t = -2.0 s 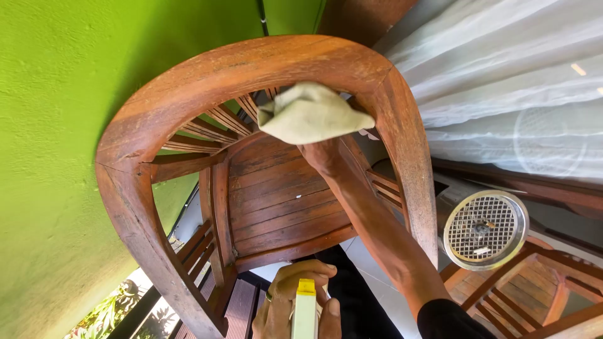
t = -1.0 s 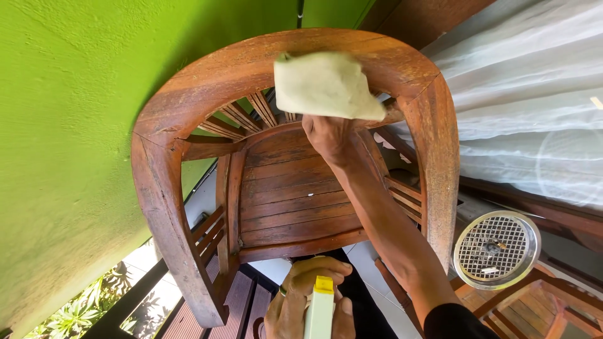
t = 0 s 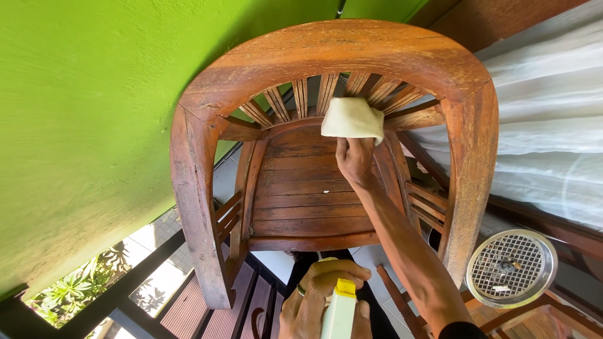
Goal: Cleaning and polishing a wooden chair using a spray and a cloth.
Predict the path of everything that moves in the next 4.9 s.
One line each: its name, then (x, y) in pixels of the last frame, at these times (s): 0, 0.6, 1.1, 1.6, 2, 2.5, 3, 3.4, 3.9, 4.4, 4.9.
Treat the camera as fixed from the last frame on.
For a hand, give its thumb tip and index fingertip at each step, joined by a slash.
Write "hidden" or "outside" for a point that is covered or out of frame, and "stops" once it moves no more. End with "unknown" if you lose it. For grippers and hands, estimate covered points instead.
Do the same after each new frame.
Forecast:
cream cleaning cloth: (352, 120) (341, 88) (331, 120) (316, 105) (312, 80) (316, 125) (311, 110) (295, 97) (305, 122) (301, 139) (272, 118)
spray bottle with yellow nozzle: (339, 312) (333, 309) (308, 300) (313, 311) (306, 313) (299, 300) (297, 306) (293, 310) (287, 304) (279, 311) (276, 328)
left hand: (370, 296)/(354, 284) (363, 290)/(347, 275) (337, 283)/(321, 271) (345, 293)/(325, 281) (338, 297)/(317, 283) (325, 283)/(309, 274) (326, 286)/(307, 277) (320, 292)/(305, 283) (314, 282)/(299, 278) (302, 291)/(295, 280) (300, 306)/(290, 296)
right hand: (340, 132)/(341, 120) (325, 103)/(324, 89) (320, 131)/(317, 119) (307, 120)/(333, 100) (294, 96)/(294, 83) (312, 136)/(307, 124) (296, 127)/(295, 121) (277, 115)/(279, 99) (294, 134)/(291, 119) (292, 156)/(292, 143) (249, 129)/(250, 108)

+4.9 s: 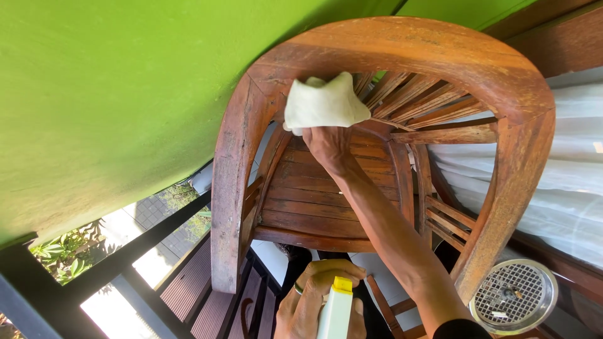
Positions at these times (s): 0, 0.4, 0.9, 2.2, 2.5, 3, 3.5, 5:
cream cleaning cloth: (323, 105) (322, 116) (325, 130) (302, 127) (306, 138) (294, 107) (302, 117) (304, 106)
spray bottle with yellow nozzle: (335, 311) (332, 304) (331, 299) (307, 288) (302, 293) (300, 316) (308, 313) (308, 311)
left hand: (362, 292)/(352, 280) (349, 290)/(345, 276) (350, 284)/(345, 269) (331, 266)/(320, 263) (324, 274)/(319, 271) (328, 290)/(315, 290) (331, 294)/(322, 283) (322, 300)/(319, 283)
right hand: (296, 112)/(304, 90) (304, 119)/(307, 99) (317, 146)/(314, 128) (291, 139)/(290, 133) (299, 155)/(295, 135) (278, 135)/(288, 112) (278, 136)/(277, 122) (276, 131)/(275, 112)

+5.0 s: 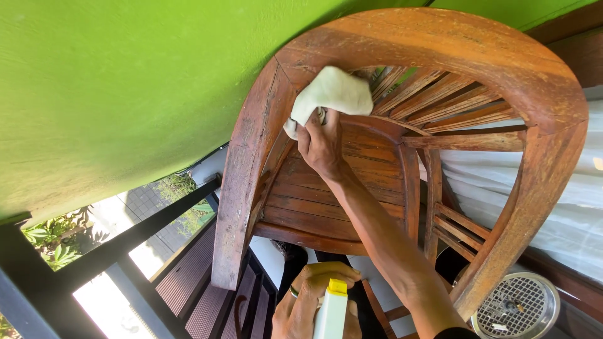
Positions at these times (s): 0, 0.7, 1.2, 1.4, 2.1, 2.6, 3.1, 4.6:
cream cleaning cloth: (330, 96) (318, 138) (384, 78) (346, 44) (446, 46) (535, 90) (586, 140) (514, 290)
spray bottle with yellow nozzle: (332, 312) (338, 311) (358, 331) outside outside outside outside outside
left hand: (345, 301)/(347, 282) (363, 288)/(353, 283) (386, 309)/(373, 301) (395, 331)/(393, 324) (483, 330)/(462, 322) (510, 338)/(488, 324) outside/(517, 337) outside
right hand: (297, 120)/(299, 100) (315, 156)/(306, 136) (378, 85)/(405, 66) (340, 41)/(335, 16) (417, 60)/(467, 16) (501, 87)/(581, 52) (543, 137)/outside (489, 278)/(541, 284)

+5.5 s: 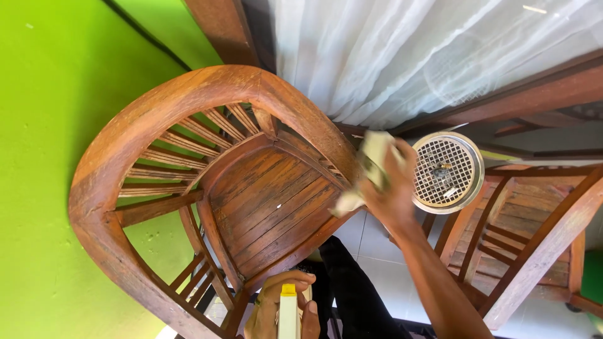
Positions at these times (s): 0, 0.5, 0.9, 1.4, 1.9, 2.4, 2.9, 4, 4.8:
cream cleaning cloth: (371, 169) (250, 92) (298, 117) (362, 179) (388, 218) (398, 210) (216, 81) (390, 209) (130, 154)
spray bottle with yellow nozzle: (289, 315) (280, 325) (273, 329) (280, 327) (287, 327) (259, 331) outside outside outside
left hand: (315, 298)/(302, 288) (305, 307)/(290, 297) (299, 310)/(284, 300) (304, 308)/(291, 297) (312, 307)/(301, 297) (284, 311)/(269, 301) (283, 317)/(266, 308) outside/(293, 327) outside
right hand: (367, 179)/(375, 143) (243, 99)/(240, 50) (282, 130)/(296, 83) (345, 192)/(368, 157) (372, 229)/(398, 198) (392, 223)/(401, 191) (192, 100)/(194, 52) (369, 222)/(393, 196) (163, 174)/(112, 158)

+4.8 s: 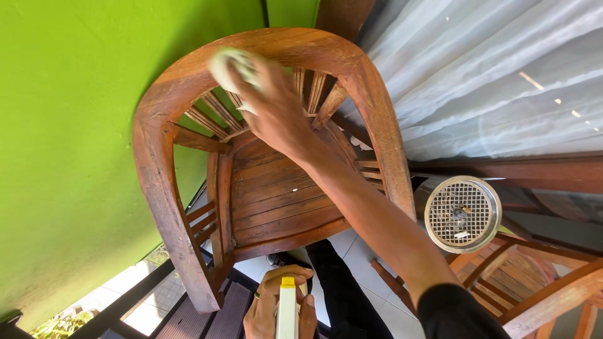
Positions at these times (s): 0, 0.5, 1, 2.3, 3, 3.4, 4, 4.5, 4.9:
cream cleaning cloth: (234, 73) (295, 43) (385, 123) (208, 53) (150, 172) (173, 242) (205, 318) (203, 65) (145, 147)
spray bottle with yellow nozzle: (287, 310) (265, 315) (269, 315) (256, 303) outside outside outside outside outside
left hand: (312, 294)/(299, 286) (292, 297)/(276, 288) (295, 307)/(280, 290) (275, 283)/(258, 280) (252, 337)/(237, 337) outside outside outside outside
right hand: (242, 105)/(229, 66) (307, 58)/(296, 34) (374, 147)/(382, 113) (213, 81)/(181, 51) (166, 192)/(131, 186) (188, 260)/(153, 256) (226, 321)/(203, 332) (207, 64)/(175, 39) (167, 166)/(111, 163)

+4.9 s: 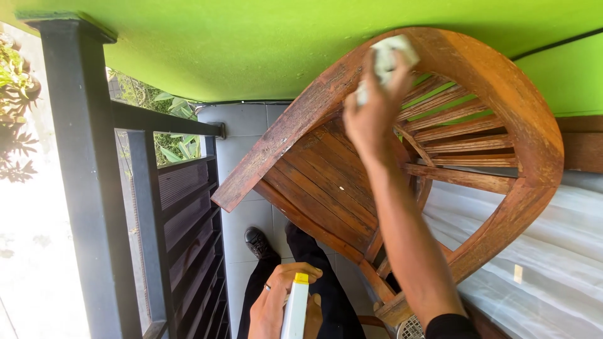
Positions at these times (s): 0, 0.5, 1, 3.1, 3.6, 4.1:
cream cleaning cloth: (388, 62) (297, 126) (247, 200) (331, 208) (299, 183) (285, 164)
spray bottle with yellow nozzle: (297, 308) (283, 315) (290, 304) (279, 219) (257, 235) (240, 211)
left hand: (314, 302)/(311, 285) (298, 312)/(301, 287) (307, 299)/(307, 277) (286, 222)/(286, 221) (257, 228)/(266, 231) (249, 213)/(252, 215)
right hand: (363, 88)/(366, 45) (282, 150)/(274, 122) (245, 219)/(233, 203) (322, 220)/(331, 205) (297, 182)/(326, 181) (275, 162)/(285, 155)

